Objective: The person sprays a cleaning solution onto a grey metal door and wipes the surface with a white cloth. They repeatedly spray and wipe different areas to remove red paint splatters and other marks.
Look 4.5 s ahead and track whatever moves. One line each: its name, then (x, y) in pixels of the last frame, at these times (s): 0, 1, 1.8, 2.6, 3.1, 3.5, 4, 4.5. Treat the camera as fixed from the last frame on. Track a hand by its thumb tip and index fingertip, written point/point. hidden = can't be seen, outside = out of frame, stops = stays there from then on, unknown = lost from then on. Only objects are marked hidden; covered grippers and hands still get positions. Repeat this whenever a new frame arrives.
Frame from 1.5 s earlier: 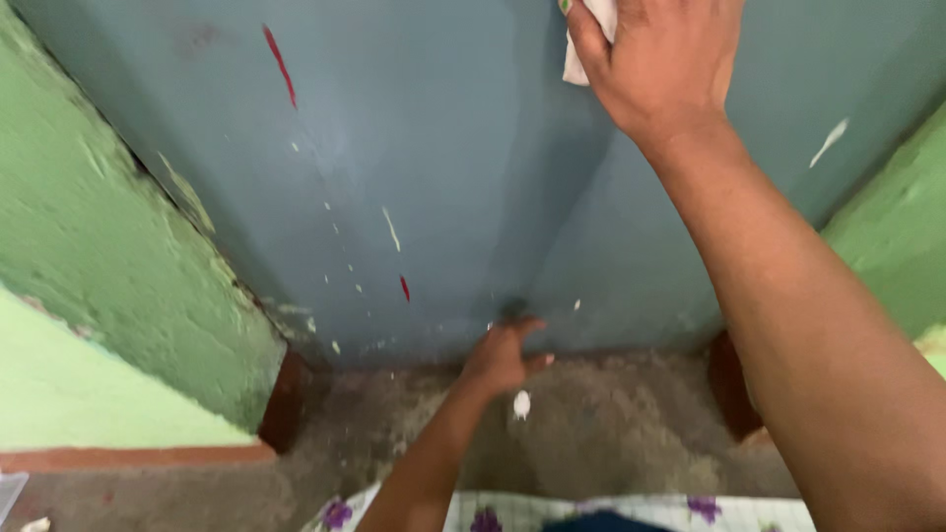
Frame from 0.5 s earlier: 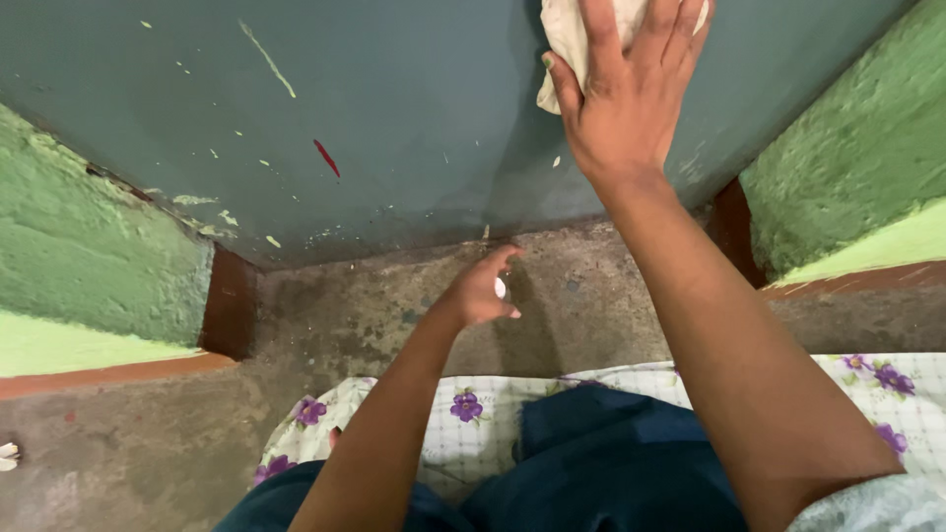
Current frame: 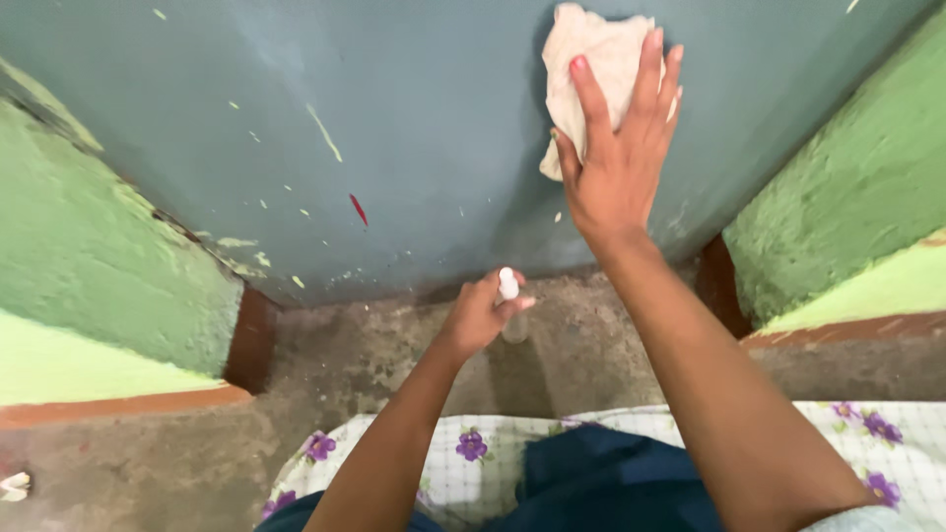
white cloth: (603, 81) outside hidden hidden hidden hidden hidden hidden
left hand: (529, 301)/(516, 283) outside unknown
right hand: (558, 130)/(577, 69) outside unknown

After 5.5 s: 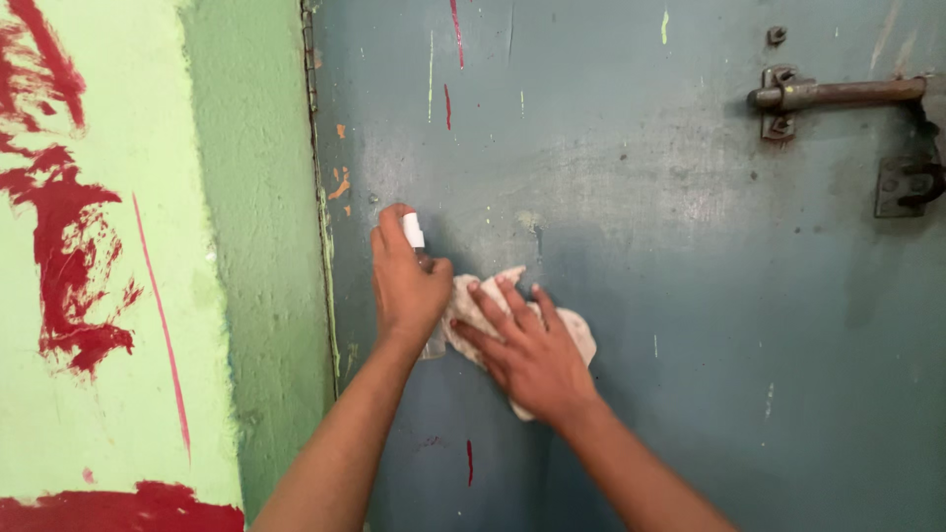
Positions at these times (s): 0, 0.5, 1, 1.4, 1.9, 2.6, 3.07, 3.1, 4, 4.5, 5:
white cloth: (514, 332) (724, 199) (615, 217) (541, 277) (855, 240) (504, 281) (734, 183) (751, 188) (814, 192) (716, 250) (696, 139)
clear spray bottle with white nozzle: (424, 285) (432, 299) (431, 304) (428, 305) (428, 301) (432, 303) (428, 299) (429, 300) (463, 299) stops
left hand: (434, 261)/(405, 208) (446, 280)/(423, 230) (447, 286)/(425, 239) (446, 283)/(422, 234) (444, 280)/(418, 232) (451, 278)/(423, 230) (445, 282)/(424, 229) (445, 282)/(424, 230) (476, 278)/(455, 226) (477, 281)/(457, 228) (481, 280)/(463, 226)
right hand: (477, 354)/(452, 318) (683, 204)/(695, 158) (569, 215)/(586, 165) (521, 298)/(498, 252) (819, 252)/(844, 207) (480, 296)/(456, 255) (699, 204)/(700, 147) (719, 204)/(725, 147) (775, 187)/(814, 135) (673, 250)/(696, 197) (652, 143)/(669, 88)

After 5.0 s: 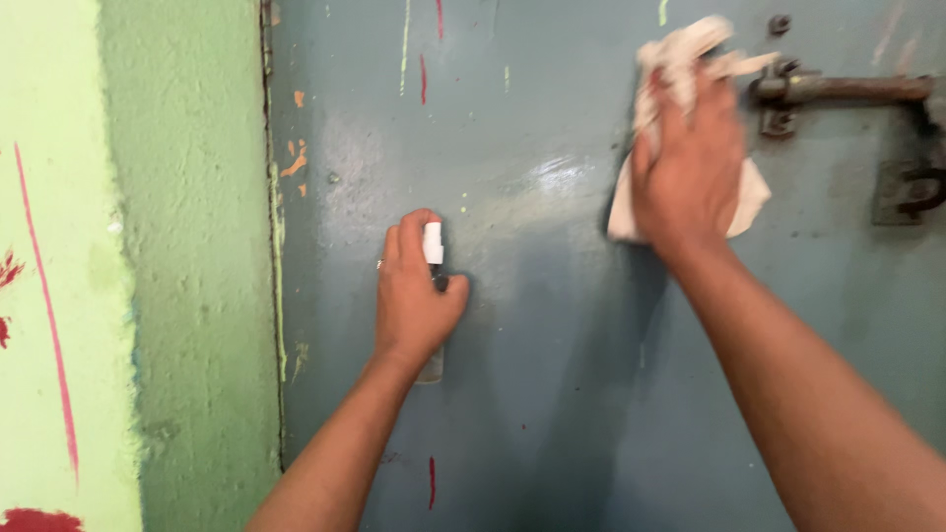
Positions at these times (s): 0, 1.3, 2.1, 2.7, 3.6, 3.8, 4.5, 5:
white cloth: (687, 136) (838, 226) (559, 304) (767, 268) (764, 266) (764, 268) (728, 312) (540, 397)
clear spray bottle with white nozzle: (432, 301) (424, 301) (424, 300) (530, 331) (428, 329) (401, 304) (436, 296) (428, 311)
left hand: (452, 279)/(433, 218) (442, 277)/(422, 217) (445, 276)/(424, 218) (543, 328)/(544, 266) (429, 299)/(402, 247) (399, 271)/(360, 230) (446, 274)/(415, 219) (443, 295)/(411, 229)
right hand: (641, 139)/(662, 79) (803, 239)/(830, 197) (535, 325)/(524, 275) (722, 288)/(749, 237) (728, 289)/(750, 251) (730, 290)/(750, 252) (676, 331)/(710, 288) (510, 412)/(485, 374)

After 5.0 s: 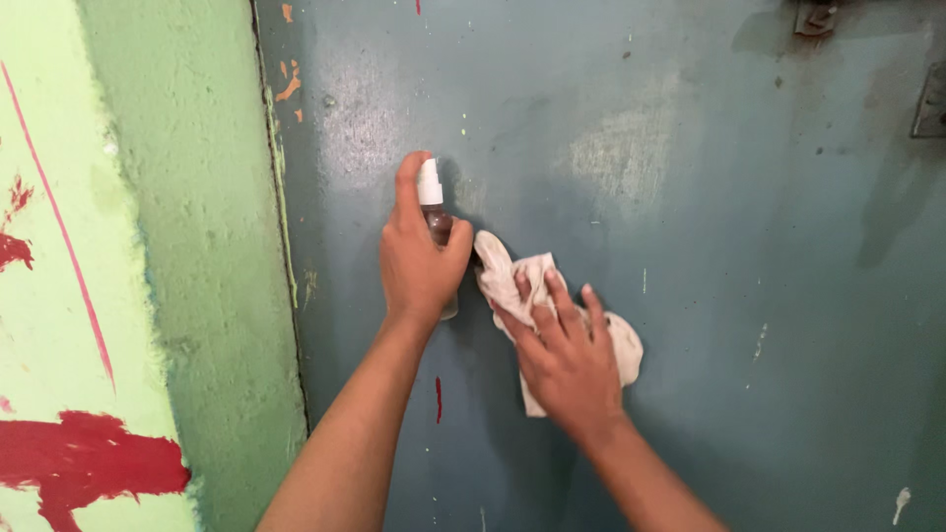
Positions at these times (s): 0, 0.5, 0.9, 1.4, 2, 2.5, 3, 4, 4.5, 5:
white cloth: (550, 322) (738, 195) (915, 229) (591, 250) (730, 230) outside (721, 262) outside (757, 260) (864, 238)
clear spray bottle with white nozzle: (439, 236) (438, 237) (441, 235) (442, 236) (439, 232) (547, 225) (564, 237) stops
left hand: (454, 220)/(419, 152) (452, 223)/(423, 154) (453, 225)/(428, 153) (458, 225)/(425, 153) (454, 224)/(427, 150) (567, 213)/(553, 131) (583, 226)/(570, 149) stops
right hand: (521, 336)/(497, 299) (702, 218)/(709, 163) (881, 240)/(925, 193) (553, 275)/(552, 223) (691, 260)/(691, 204) outside (673, 270)/(689, 223) outside (674, 256)/(716, 195) (822, 218)/(858, 165)

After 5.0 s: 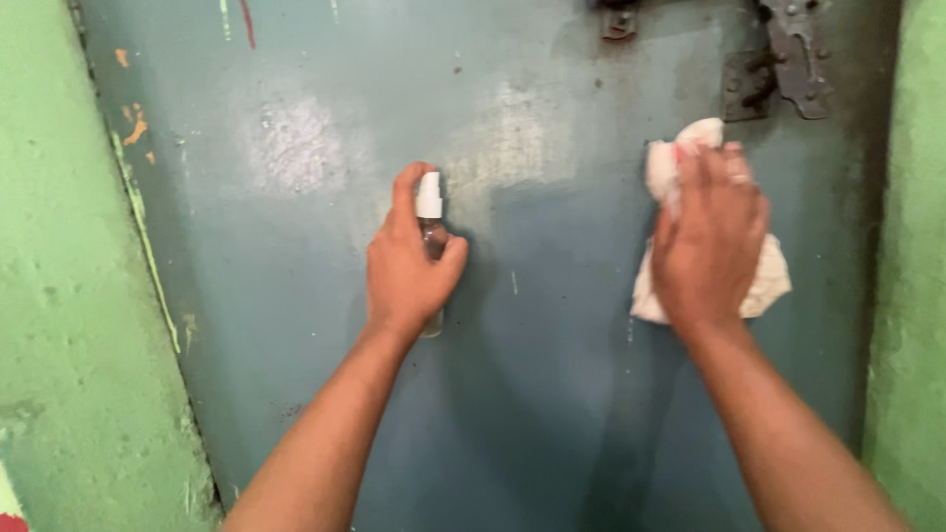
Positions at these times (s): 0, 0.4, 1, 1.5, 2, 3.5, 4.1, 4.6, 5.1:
white cloth: (707, 222) (840, 272) (839, 273) (839, 277) (594, 339) (583, 242) (803, 216) (802, 272) (836, 100)
clear spray bottle with white nozzle: (430, 251) (479, 250) (570, 266) (493, 255) stops
left hand: (448, 241)/(426, 171) (502, 236)/(481, 162) (591, 253)/(584, 185) (519, 243)/(508, 174) (515, 241)/(500, 172) (518, 238)/(496, 169) (513, 242)/(502, 173) stops
right hand: (671, 207)/(689, 156) (814, 251)/(853, 208) (819, 255)/(849, 215) (814, 254)/(850, 207) (548, 334)/(526, 306) (531, 236)/(523, 190) (780, 200)/(786, 164) (772, 283)/(785, 213) (795, 86)/(826, 2)

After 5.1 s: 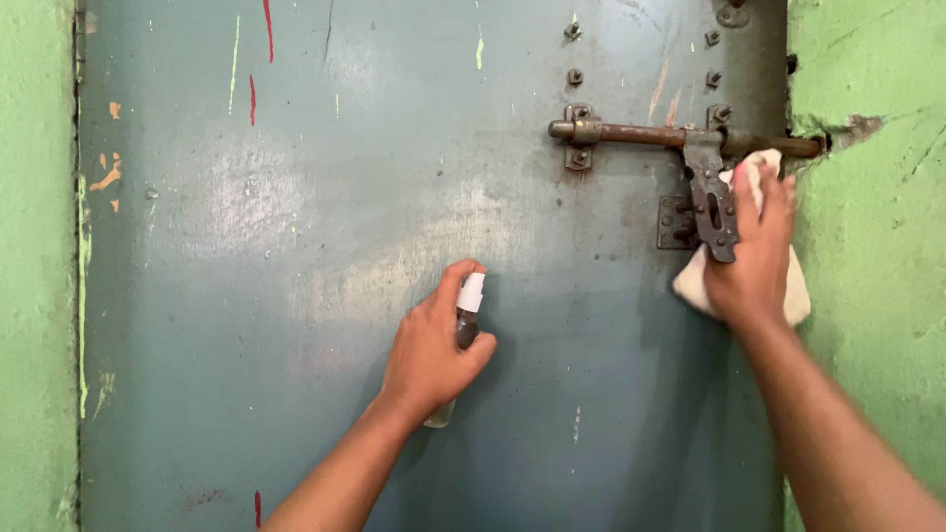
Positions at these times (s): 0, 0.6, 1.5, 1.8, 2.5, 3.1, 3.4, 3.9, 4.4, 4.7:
white cloth: (751, 244) (757, 314) (748, 273) (746, 325) (629, 256) (631, 270) (638, 309) (636, 283) (579, 325) (670, 332)
right hand: (720, 228)/(740, 171) (735, 297)/(766, 240) (731, 259)/(752, 204) (731, 313)/(750, 257) (610, 249)/(607, 194) (615, 261)/(613, 208) (621, 302)/(617, 250) (627, 266)/(619, 215) (561, 330)/(530, 282) (657, 328)/(650, 279)

